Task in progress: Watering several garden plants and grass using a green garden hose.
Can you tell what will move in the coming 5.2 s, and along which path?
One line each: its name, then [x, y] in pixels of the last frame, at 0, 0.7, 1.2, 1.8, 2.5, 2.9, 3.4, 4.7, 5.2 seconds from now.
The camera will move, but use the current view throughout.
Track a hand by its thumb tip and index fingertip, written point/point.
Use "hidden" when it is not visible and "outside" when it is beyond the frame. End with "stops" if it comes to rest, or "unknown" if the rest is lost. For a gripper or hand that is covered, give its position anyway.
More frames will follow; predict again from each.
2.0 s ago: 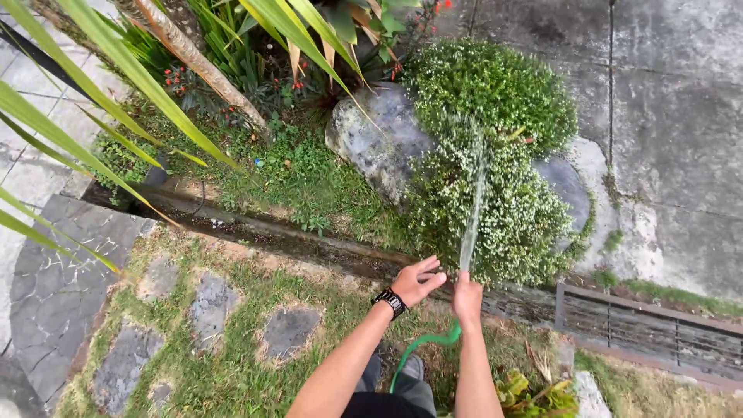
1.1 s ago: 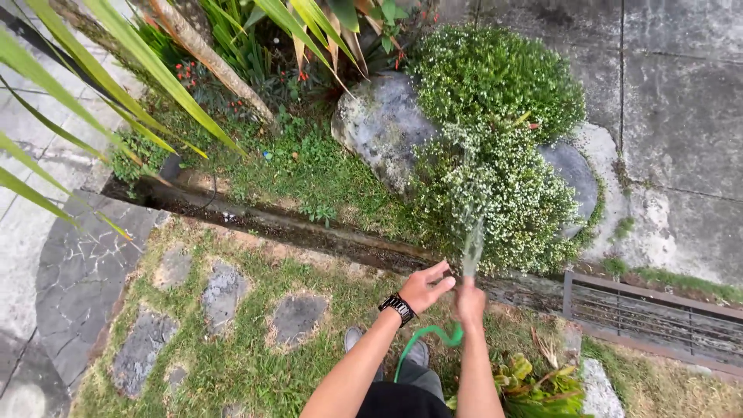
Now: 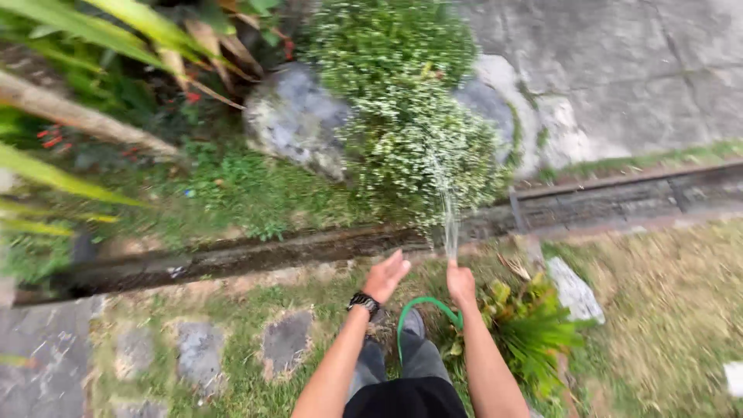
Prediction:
green garden hose: [423, 301] [404, 319] [408, 335] [389, 306] [375, 316] [385, 314] [403, 309] [372, 276] [392, 238]
left hand: [406, 265]/[399, 250] [406, 268]/[390, 250] [423, 271]/[408, 251] [379, 273]/[367, 257] [359, 261]/[357, 248] [367, 258]/[366, 245] [391, 261]/[386, 250] [362, 211]/[363, 197] [373, 162]/[370, 156]
right hand: [451, 257]/[452, 277] [393, 254]/[393, 272] [412, 254]/[410, 271] [404, 256]/[403, 276] [368, 252]/[368, 271] [404, 264]/[400, 281] [431, 270]/[428, 290] [359, 195]/[356, 222] [369, 165]/[372, 186]

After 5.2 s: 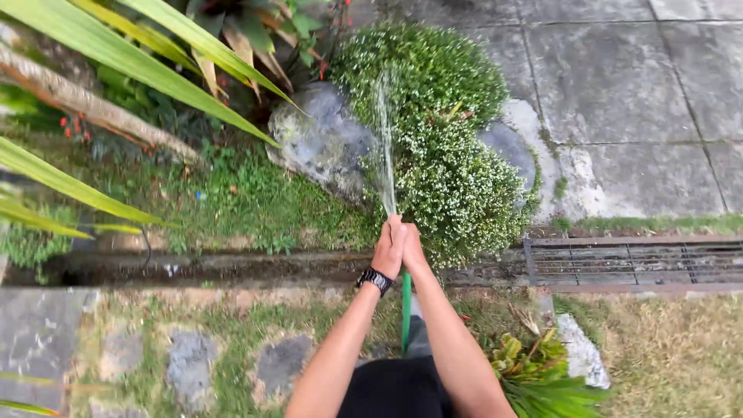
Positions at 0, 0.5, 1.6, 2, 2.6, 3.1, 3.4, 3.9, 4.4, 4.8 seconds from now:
green garden hose: [406, 304] [427, 242] [455, 277] [454, 276] [455, 279] [455, 277] stops
left hand: [401, 227]/[397, 215] [429, 143]/[413, 135] [474, 210]/[451, 188] [471, 207]/[449, 188] [475, 211]/[453, 194] [482, 213]/[464, 194] [482, 213]/[465, 196] [484, 210]/[468, 192] [477, 208]/[458, 194] [477, 208]/[463, 197]
right hand: [394, 222]/[392, 242] [412, 143]/[411, 166] [459, 199]/[451, 221] [452, 202]/[447, 223] [459, 203]/[454, 225] [464, 206]/[458, 227] [467, 205]/[461, 227] [468, 200]/[463, 222] [462, 200]/[456, 222] [460, 203]/[455, 223]

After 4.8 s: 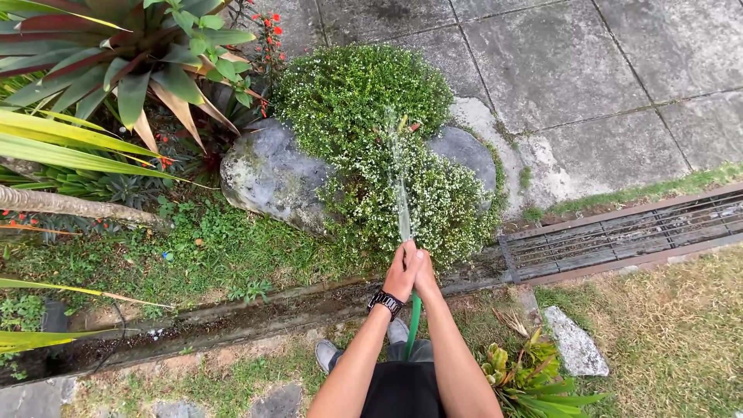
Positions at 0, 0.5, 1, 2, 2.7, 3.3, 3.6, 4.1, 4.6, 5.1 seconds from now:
left hand: [419, 253]/[408, 240] [421, 255]/[407, 241] [418, 256]/[406, 244] [421, 256]/[408, 240] [418, 256]/[406, 244] [419, 257]/[407, 244] [422, 258]/[409, 244] [421, 257]/[408, 246] [403, 258]/[388, 243] [387, 254]/[373, 242]
right hand: [408, 244]/[409, 265] [411, 244]/[412, 267] [408, 249]/[409, 270] [410, 245]/[412, 268] [408, 246]/[409, 267] [408, 246]/[410, 268] [411, 249]/[412, 269] [410, 248]/[413, 269] [392, 244]/[395, 267] [374, 241]/[382, 265]

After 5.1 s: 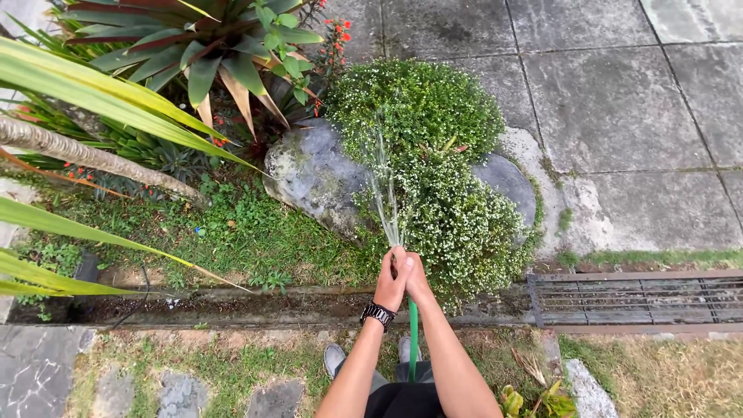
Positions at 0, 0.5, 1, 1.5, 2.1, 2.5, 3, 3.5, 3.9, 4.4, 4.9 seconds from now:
green garden hose: [413, 330] [411, 330] [420, 332] [425, 334] [423, 332] [424, 330] [421, 337] [402, 348] [371, 377] outside outside
left hand: [409, 261]/[396, 246] [409, 264]/[396, 251] [431, 268]/[418, 250] [442, 269]/[430, 250] [428, 266]/[416, 252] [438, 264]/[427, 248] [440, 276]/[431, 262] [412, 293]/[402, 281] [384, 323]/[380, 306] [350, 358]/[354, 332] [365, 399]/[376, 377]
right hand: [398, 246]/[401, 270] [397, 250]/[398, 272] [418, 252]/[417, 272] [433, 251]/[427, 272] [414, 253]/[415, 275] [428, 247]/[426, 268] [431, 263]/[425, 280] [401, 282]/[397, 301] [379, 305]/[373, 324] [355, 334]/[347, 357] [375, 372]/[362, 390]

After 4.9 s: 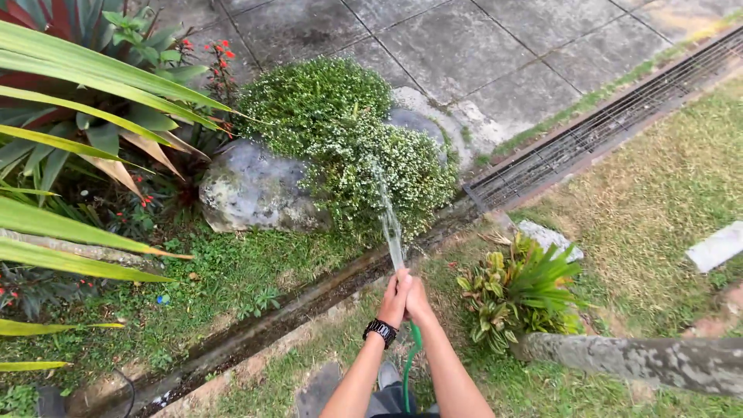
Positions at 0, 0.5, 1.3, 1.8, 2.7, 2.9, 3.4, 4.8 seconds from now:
green garden hose: [414, 348] [462, 388] [503, 414] [475, 414] [451, 410] [445, 405] [443, 409] outside
left hand: [408, 278]/[406, 270] [458, 316]/[443, 299] [496, 354]/[476, 335] [463, 342]/[449, 325] [456, 337]/[450, 323] [443, 331]/[440, 318] [430, 344]/[422, 327] outside
right hand: [403, 271]/[400, 294] [444, 297]/[441, 320] [476, 334]/[472, 356] [451, 322]/[447, 343] [449, 321]/[438, 343] [437, 319]/[428, 340] [421, 328]/[418, 346] [455, 416]/outside

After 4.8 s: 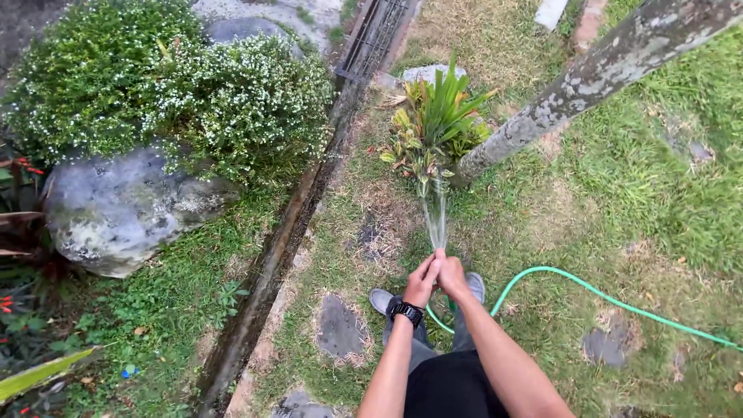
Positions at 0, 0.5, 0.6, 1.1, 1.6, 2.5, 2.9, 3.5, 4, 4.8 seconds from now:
green garden hose: [441, 324] [438, 337] [438, 336] [464, 309] [488, 324] [501, 324] [500, 308] [503, 298] [494, 298] [501, 307]
left hand: [436, 262]/[437, 253] [420, 270]/[420, 260] [424, 270]/[422, 260] [464, 263]/[457, 255] [492, 248]/[485, 240] [492, 256]/[485, 250] [452, 255]/[444, 246] [475, 243]/[461, 233] [469, 250]/[452, 241] [480, 255]/[479, 255]
right hand: [438, 247]/[434, 274] [427, 261]/[423, 279] [424, 262]/[426, 283] [467, 253]/[463, 279] [497, 254]/[488, 271] [492, 254]/[480, 268] [459, 246]/[470, 268] [477, 229]/[484, 251] [494, 233]/[500, 254] [508, 236]/[512, 258]

